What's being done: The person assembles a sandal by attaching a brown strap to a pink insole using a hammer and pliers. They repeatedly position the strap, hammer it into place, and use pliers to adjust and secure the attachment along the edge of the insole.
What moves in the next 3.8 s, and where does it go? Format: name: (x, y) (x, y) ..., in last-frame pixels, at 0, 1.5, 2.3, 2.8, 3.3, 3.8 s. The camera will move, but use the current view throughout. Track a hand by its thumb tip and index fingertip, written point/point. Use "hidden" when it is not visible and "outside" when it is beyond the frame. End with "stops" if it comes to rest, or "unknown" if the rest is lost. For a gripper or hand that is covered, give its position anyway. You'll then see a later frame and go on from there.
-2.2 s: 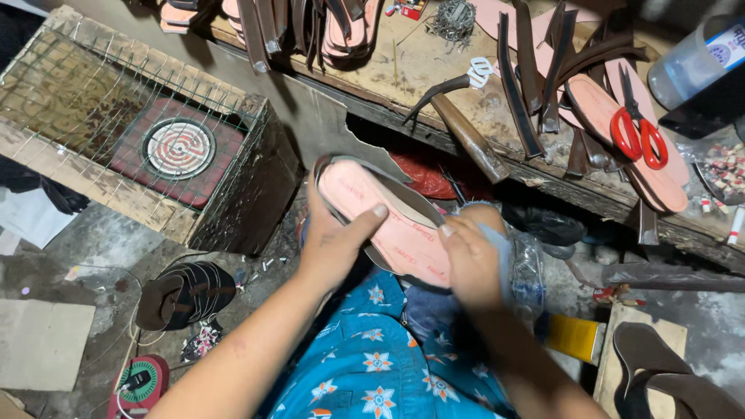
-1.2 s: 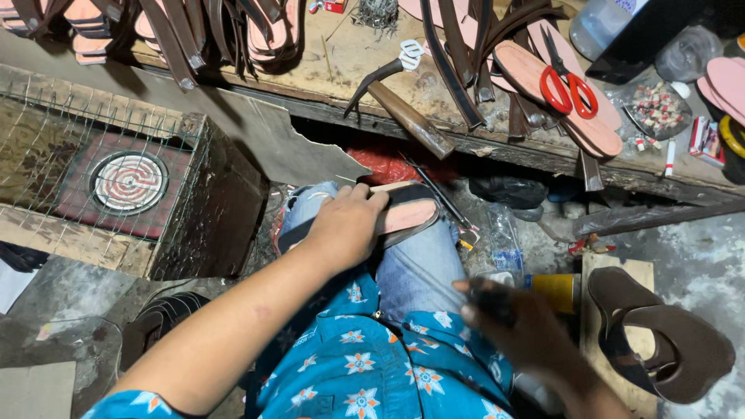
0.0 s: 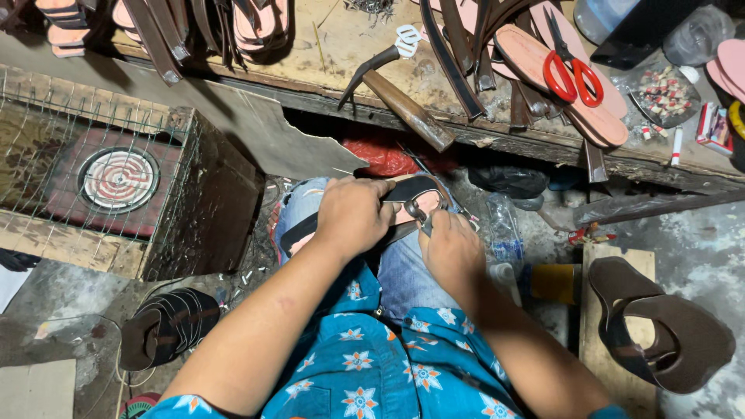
metal pincer pliers: (428, 228) (430, 233) (404, 271) (391, 268) (387, 252) (384, 262)
left hand: (396, 207)/(391, 187) (407, 210)/(384, 209) (348, 237)/(344, 200) (353, 254)/(346, 216) (349, 236)/(343, 204) (342, 256)/(329, 214)
right hand: (422, 228)/(433, 219) (428, 252)/(439, 245) (398, 275)/(386, 260) (383, 286)/(382, 283) (376, 261)/(381, 229) (380, 284)/(371, 265)

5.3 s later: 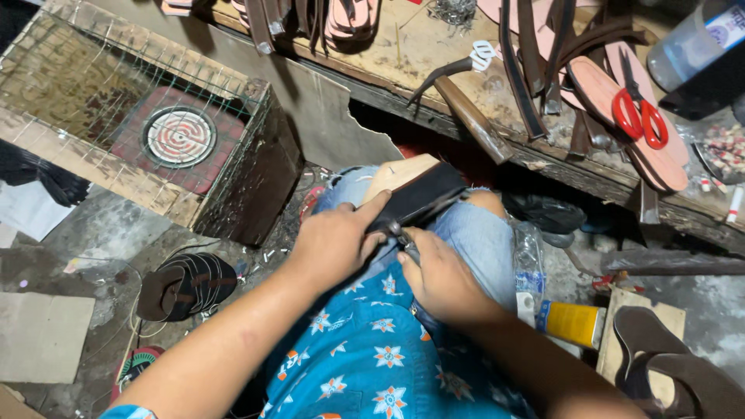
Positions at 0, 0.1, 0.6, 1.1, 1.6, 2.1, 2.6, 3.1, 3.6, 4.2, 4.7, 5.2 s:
black shoe with pink insole on a wooden last: (398, 204) (398, 210) (399, 207) (395, 212) (400, 207) (402, 212) (403, 209) (406, 207) (408, 209) (405, 209) (405, 211) (409, 216)
metal pincer pliers: (411, 250) (407, 245) (407, 243) (403, 255) (399, 238) (402, 243) (416, 238) (406, 233) (425, 234) (438, 230) (434, 229) (468, 307)
left hand: (376, 240)/(383, 195) (385, 236)/(385, 193) (386, 237)/(399, 194) (385, 253)/(402, 207) (378, 223)/(392, 200) (380, 229)/(392, 205) (387, 226)/(401, 199) (393, 213)/(402, 191) (401, 220)/(412, 197) (407, 223)/(417, 190) (421, 213)/(413, 185) (444, 200)/(412, 194)
right hand: (404, 260)/(408, 232) (396, 251)/(408, 229) (404, 261)/(401, 230) (419, 273)/(423, 266) (412, 255)/(410, 245) (409, 270)/(415, 257) (427, 256)/(431, 243) (421, 250)/(419, 244) (436, 251)/(437, 244) (451, 255)/(450, 237) (447, 250)/(447, 242) (472, 238)/(487, 199)

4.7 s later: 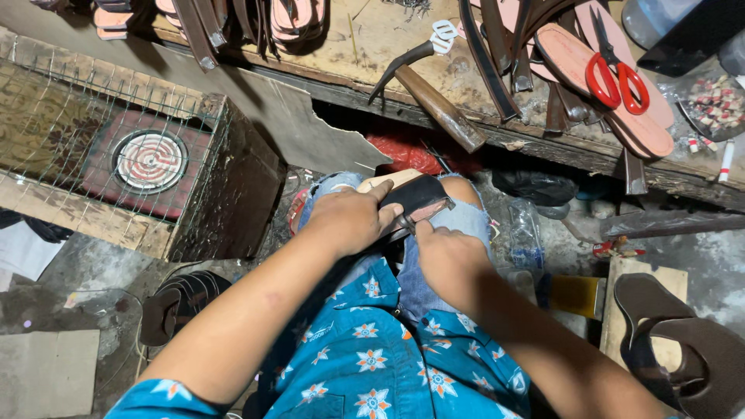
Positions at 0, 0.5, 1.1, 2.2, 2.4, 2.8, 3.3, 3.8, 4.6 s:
black shoe with pink insole on a wooden last: (382, 211) (388, 215) (375, 211) (380, 226) (379, 224) (376, 223) (371, 212) (375, 202) (352, 206)
hammer with wooden handle: (431, 99) (431, 99) (454, 107) (415, 227) (404, 233) (390, 233) (392, 213) (442, 117) (460, 101)
metal pincer pliers: (411, 228) (453, 306) (453, 306) (453, 306) (453, 306) (453, 306) (453, 306) (453, 306) hidden
left hand: (397, 211)/(388, 183) (420, 195)/(389, 191) (345, 254)/(328, 216) (353, 250)/(353, 236) (356, 248)/(355, 235) (356, 247)/(352, 234) (338, 232)/(341, 194) (340, 232)/(337, 196) (286, 205)/(265, 151)
right hand: (430, 246)/(430, 238) (452, 232)/(463, 190) (456, 153)/(467, 123) (424, 262)/(432, 249) (408, 260)/(425, 251) (406, 265)/(421, 251) (413, 250)/(409, 205) (459, 160)/(444, 116) (422, 244)/(410, 205)

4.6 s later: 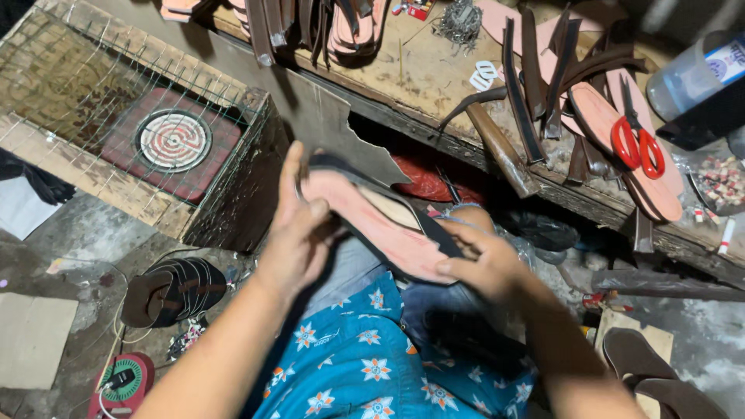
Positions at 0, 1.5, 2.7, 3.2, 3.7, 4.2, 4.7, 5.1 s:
black shoe with pink insole on a wooden last: (380, 221) (402, 223) stops
metal pincer pliers: hidden (392, 269) (417, 255) (409, 262) (417, 257) (420, 255) (437, 250) (439, 257)
left hand: (323, 210)/(305, 155) (359, 254)/(376, 230) (371, 243)/(378, 207) (371, 251)/(377, 214) (390, 241)/(389, 198) (395, 238)/(388, 197) (402, 238)/(396, 198) (402, 242)/(398, 200)
right hand: (439, 269)/(431, 229) (392, 288)/(399, 254) (436, 267)/(435, 238) (426, 282)/(430, 273) (434, 271)/(435, 257) (435, 275)/(439, 269) (453, 269)/(456, 261) (454, 275)/(457, 262)

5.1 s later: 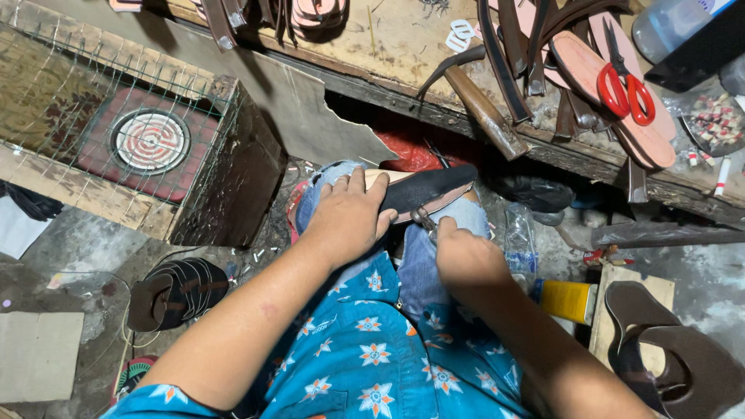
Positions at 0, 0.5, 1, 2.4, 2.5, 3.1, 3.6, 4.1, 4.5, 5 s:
metal pincer pliers: (430, 228) (424, 225) (424, 224) (445, 220) (446, 223) (442, 214) (440, 219) (444, 220) (451, 218) (453, 217)
left hand: (392, 217)/(383, 175) (392, 216)/(382, 171) (403, 207)/(395, 163) (412, 212)/(402, 171) (411, 213)/(403, 173) (419, 200)/(405, 169) (422, 204)/(410, 173) (425, 206)/(412, 178) (427, 204)/(411, 178) (430, 205)/(412, 186)
right hand: (448, 245)/(451, 231) (444, 241)/(448, 215) (446, 241)/(447, 228) (453, 235)/(464, 227) (457, 237)/(465, 228) (437, 229)/(455, 213) (455, 239)/(459, 227) (452, 245)/(459, 232) (449, 233)/(455, 217) (447, 234)/(456, 219)

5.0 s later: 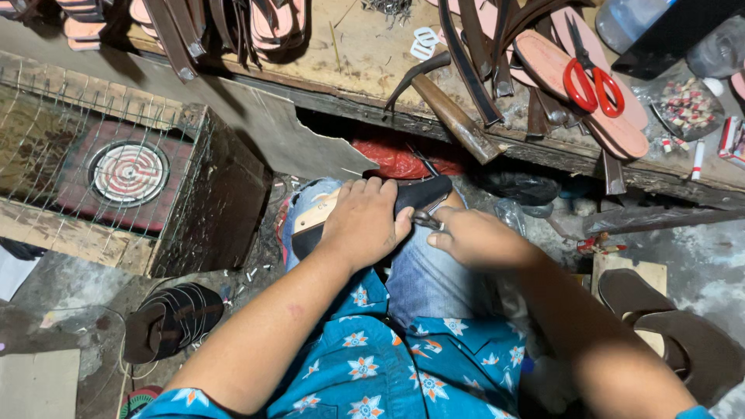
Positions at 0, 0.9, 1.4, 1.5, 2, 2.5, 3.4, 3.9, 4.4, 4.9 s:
black shoe with pink insole on a wooden last: (372, 214) (376, 210) (387, 224) (386, 225) (389, 224) (380, 228) (387, 229) (384, 219) (348, 203) (371, 251)
hammer with wooden handle: (446, 109) (443, 105) (477, 183) (505, 198) (448, 221) (419, 237) (457, 116) (453, 109) stops
metal pincer pliers: (433, 225) (448, 290) (448, 290) (448, 290) (448, 290) (448, 290) (448, 290) (448, 290) hidden hidden
left hand: (409, 215)/(390, 197) (393, 236)/(388, 192) (389, 242)/(388, 195) (392, 241)/(390, 197) (395, 242)/(387, 203) (335, 250)/(339, 225) (340, 258)/(338, 223) (375, 230)/(380, 183) (294, 163)/(375, 185) (323, 198)/(391, 207)
right hand: (431, 241)/(439, 225) (449, 155)/(465, 107) (473, 214)/(472, 203) (490, 223)/(492, 214) (445, 240)/(455, 233) (418, 252)/(429, 238) (464, 146)/(477, 108) (472, 167)/(478, 160) (504, 338)/(497, 323) (458, 216)/(421, 209)

